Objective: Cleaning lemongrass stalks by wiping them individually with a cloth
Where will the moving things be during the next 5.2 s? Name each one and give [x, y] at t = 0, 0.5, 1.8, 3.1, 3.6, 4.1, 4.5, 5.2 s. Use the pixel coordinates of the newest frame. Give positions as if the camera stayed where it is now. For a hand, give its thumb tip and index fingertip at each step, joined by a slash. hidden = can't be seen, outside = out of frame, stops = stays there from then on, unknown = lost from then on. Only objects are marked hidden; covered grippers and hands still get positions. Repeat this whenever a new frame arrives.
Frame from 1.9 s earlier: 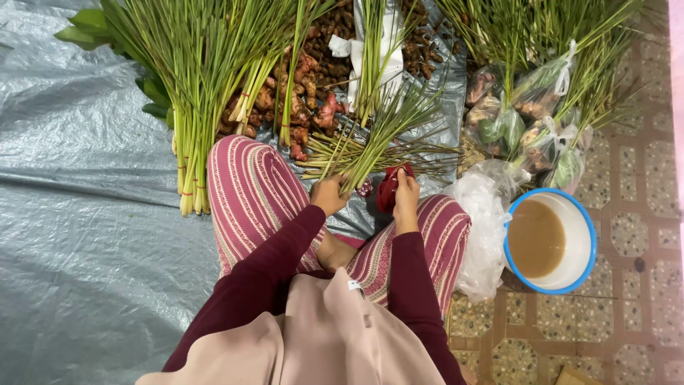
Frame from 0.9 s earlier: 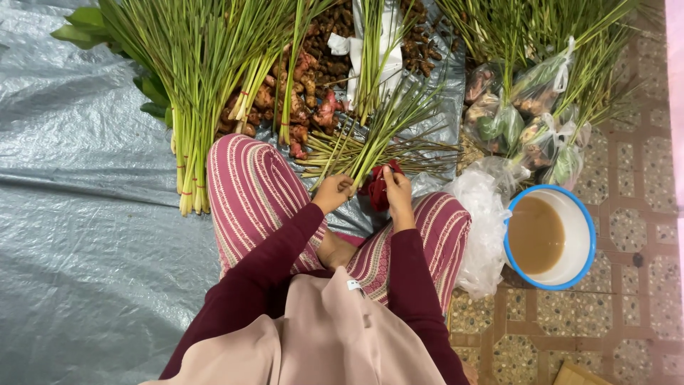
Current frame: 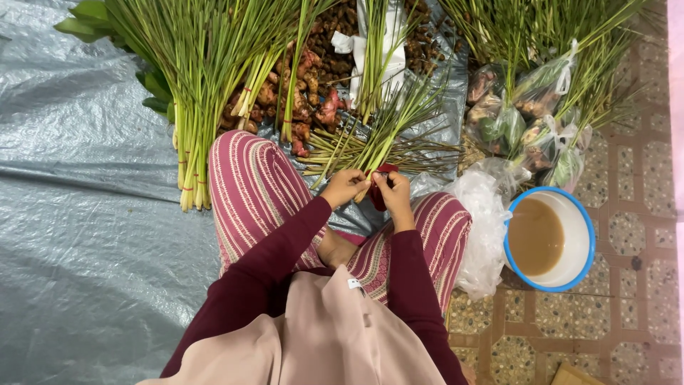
red cloth: [381, 186] [386, 182] [362, 197] [374, 195] [370, 198] [352, 196] [364, 183] [365, 201]
lemongrass stalk: [378, 156] [380, 149] [361, 125] [391, 128] [369, 136] [329, 124] [327, 123] [351, 132]
left hand: [369, 180]/[367, 178] [370, 171]/[369, 171] [362, 147]/[366, 145] [381, 169]/[380, 161] [379, 168]/[371, 174] [342, 147]/[344, 155] [338, 137]/[340, 146] [360, 155]/[363, 163]
right hand: [376, 174]/[384, 188] [383, 175]/[386, 187] [358, 176]/[360, 183] [383, 177]/[379, 187] [379, 178]/[377, 190] [356, 185]/[354, 196] [366, 186]/[361, 190] [372, 181]/[364, 194]

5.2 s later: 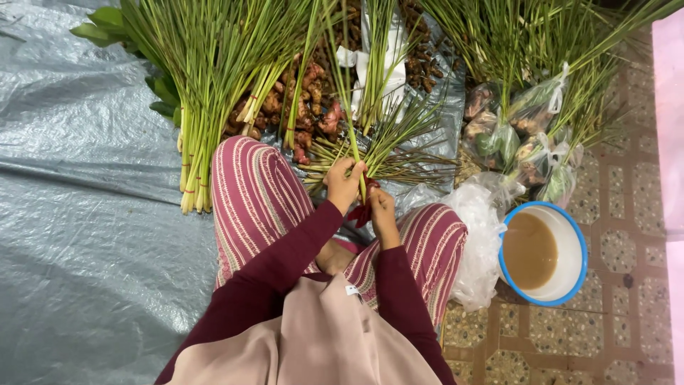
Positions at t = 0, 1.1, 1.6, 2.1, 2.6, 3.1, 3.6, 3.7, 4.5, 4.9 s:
red cloth: [363, 206] [362, 206] [356, 207] [367, 201] [371, 205] [396, 189] [382, 188] [383, 189] [388, 188] [388, 192]
lemongrass stalk: [353, 139] [377, 151] [366, 139] [370, 142] [389, 150] [427, 167] [417, 151] [418, 150] [413, 156] [415, 164]
left hand: [360, 161]/[363, 169] [374, 175]/[367, 182] [365, 163]/[367, 170] [370, 163]/[370, 165] [383, 174]/[379, 173] [376, 197]/[380, 200] [373, 187]/[374, 187] [373, 190]/[372, 193] [375, 198]/[372, 195] [373, 203]/[369, 202]
right hand: [371, 187]/[363, 200] [369, 192]/[364, 201] [357, 193]/[355, 204] [366, 189]/[363, 200] [379, 187]/[375, 193] [410, 180]/[401, 179] [377, 182]/[375, 183] [380, 181]/[378, 187] [383, 179]/[381, 184] [390, 179]/[387, 189]

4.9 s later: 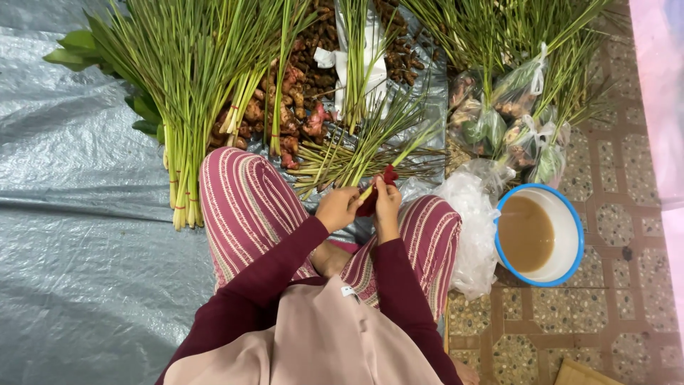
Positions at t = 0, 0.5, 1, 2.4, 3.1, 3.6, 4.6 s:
right hand: [377, 176]/[375, 186] [370, 179]/[370, 186] [391, 174]/[388, 184] [378, 174]/[376, 184] [391, 179]/[392, 188] stops

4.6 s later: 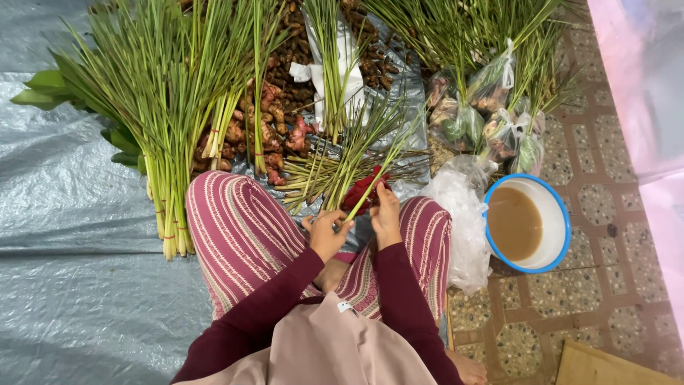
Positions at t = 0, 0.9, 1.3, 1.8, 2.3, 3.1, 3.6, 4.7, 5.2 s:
red cloth: [362, 192] [367, 193] [367, 192] [376, 191] [377, 192] [390, 170] [426, 157] [363, 192] [399, 181]
lemongrass stalk: [379, 175] [379, 179] [379, 178] [384, 180] [382, 188] [361, 192] [358, 200] [369, 172] [375, 127]
left hand: [352, 223]/[348, 221] [349, 215]/[345, 212] [350, 217]/[348, 216] [351, 221]/[348, 221] [350, 226]/[345, 225] [310, 246]/[304, 246] [297, 255]/[293, 256] [335, 213]/[334, 214] [345, 185]/[347, 182]
right hand: [380, 182]/[378, 194] [376, 183]/[380, 190] [381, 183]/[382, 192] [387, 180]/[386, 194] [393, 181]/[391, 191] [402, 160]/[402, 164] [447, 150]/[441, 146] [376, 173]/[375, 175] [425, 183]/[418, 173]

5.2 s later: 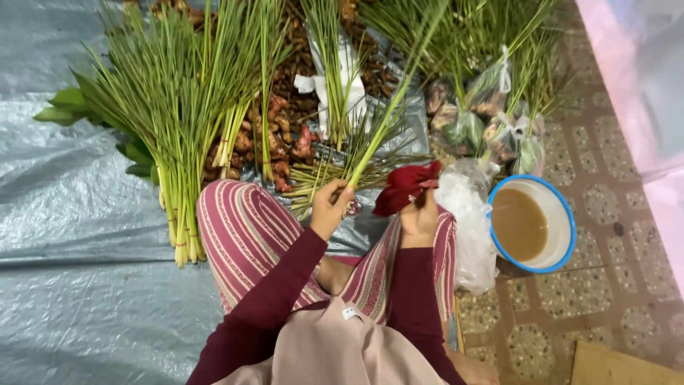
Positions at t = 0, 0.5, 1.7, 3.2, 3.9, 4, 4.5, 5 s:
red cloth: [405, 185] [400, 174] [415, 174] [429, 173] [402, 184] [409, 185] [420, 183] [442, 182]
lemongrass stalk: [381, 133] [404, 136] [394, 199] [363, 163] [399, 182] [400, 187] [389, 211] [382, 222]
left hand: [354, 189]/[355, 186] [364, 189]/[364, 187] [347, 245]/[345, 252] [327, 211]/[336, 222] [353, 231]/[360, 246] [355, 234]/[361, 250] [329, 260]/[330, 276] [303, 269]/[302, 285]
right hand: [431, 186]/[423, 176] [415, 183]/[415, 190] [434, 158]/[426, 167] [456, 170]/[445, 159] [408, 170]/[402, 175] [414, 175]/[410, 180] [441, 174]/[434, 186] [472, 176]/[462, 180]

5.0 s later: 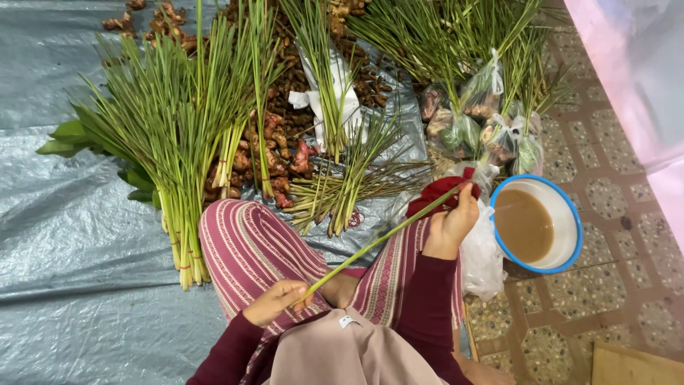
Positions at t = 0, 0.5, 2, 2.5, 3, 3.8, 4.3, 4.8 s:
red cloth: [440, 194] [434, 192] [419, 201] [454, 198] [378, 205] [399, 203] [431, 203] [465, 209]
lemongrass stalk: [383, 237] [361, 170] [393, 239] [340, 242] [380, 208] [380, 216] [375, 236] [326, 239]
left hand: [307, 290]/[307, 306] [316, 232]/[324, 241] [341, 282]/[337, 294] [293, 277]/[298, 280] [352, 256]/[350, 253] [344, 263]/[340, 262] [325, 276]/[324, 276] [289, 275]/[291, 277]
right hand: [470, 186]/[460, 190] [471, 188]/[467, 177] [442, 194]/[437, 195] [487, 197]/[479, 186] [395, 192]/[391, 203] [404, 191]/[405, 193] [434, 198]/[436, 201] [503, 197]/[495, 196]

